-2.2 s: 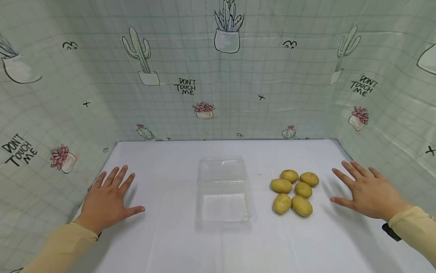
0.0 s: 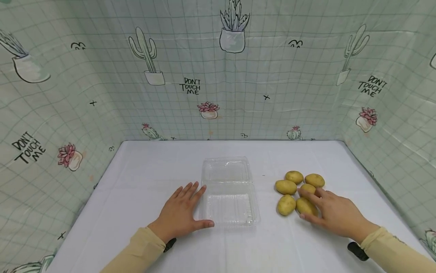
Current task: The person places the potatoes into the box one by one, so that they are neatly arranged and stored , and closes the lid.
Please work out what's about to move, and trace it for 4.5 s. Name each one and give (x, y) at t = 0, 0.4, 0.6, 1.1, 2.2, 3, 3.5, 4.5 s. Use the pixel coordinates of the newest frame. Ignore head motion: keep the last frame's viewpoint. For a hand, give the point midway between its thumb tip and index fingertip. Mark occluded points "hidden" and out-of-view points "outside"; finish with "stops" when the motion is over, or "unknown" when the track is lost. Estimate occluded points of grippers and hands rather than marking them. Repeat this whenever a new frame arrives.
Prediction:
yellow potato: (306, 207) (306, 208) (306, 208) (307, 209) (309, 208) (296, 194) (271, 190) (235, 195)
right hand: (300, 203) (299, 206) (299, 206) (301, 207) (305, 205) (292, 194) (267, 191) (233, 195)

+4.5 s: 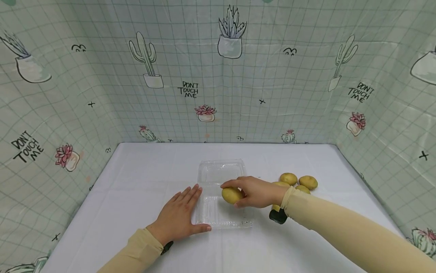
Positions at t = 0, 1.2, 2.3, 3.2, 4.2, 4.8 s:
yellow potato: (232, 196) (225, 206) (213, 202) stops
right hand: (230, 195) (225, 205) (214, 200) (215, 199) (269, 181) (283, 190)

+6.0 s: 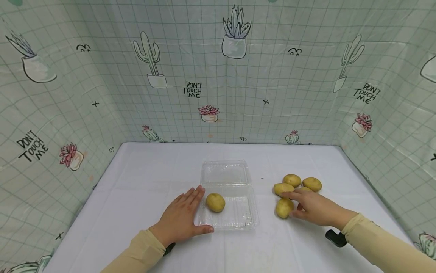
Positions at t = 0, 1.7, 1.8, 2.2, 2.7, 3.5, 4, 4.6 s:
yellow potato: (284, 208) (281, 212) (281, 212) (281, 211) (278, 197) (248, 192) (237, 196) (232, 202)
right hand: (285, 203) (279, 209) (279, 209) (279, 209) (275, 197) (245, 193) (236, 196) (231, 201)

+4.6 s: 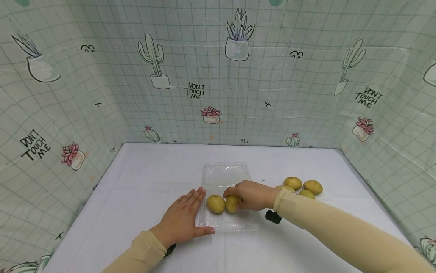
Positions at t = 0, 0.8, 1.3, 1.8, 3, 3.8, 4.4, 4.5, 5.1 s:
right hand: (232, 202) (233, 198) (233, 202) (233, 203) (265, 176) (303, 188) (307, 195) stops

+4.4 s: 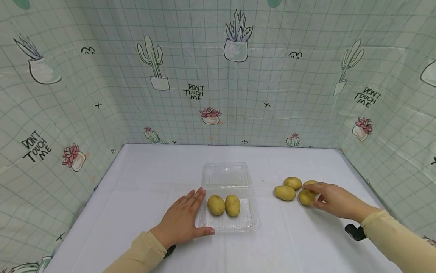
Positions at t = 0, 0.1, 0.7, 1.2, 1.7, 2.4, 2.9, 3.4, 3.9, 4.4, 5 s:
yellow potato: (307, 198) (306, 198) (307, 197) (306, 199) (305, 200) (306, 200) (307, 199) (304, 193) (295, 188) (289, 187) (272, 186)
right hand: (307, 195) (307, 195) (305, 197) (303, 197) (301, 198) (301, 198) (303, 198) (301, 193) (292, 189) (285, 188) (269, 188)

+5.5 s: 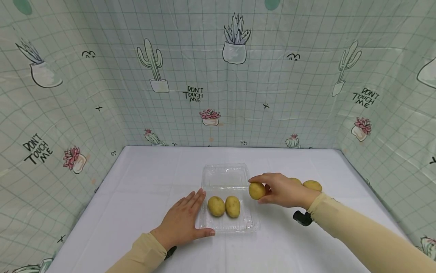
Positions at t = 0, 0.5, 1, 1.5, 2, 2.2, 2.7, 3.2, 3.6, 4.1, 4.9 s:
yellow potato: (257, 190) (251, 195) (249, 196) (247, 198) (246, 201) (246, 202) stops
right hand: (255, 191) (249, 195) (247, 196) (245, 199) (244, 201) (244, 202) (244, 203) (244, 204) (245, 204) (249, 196) (283, 183)

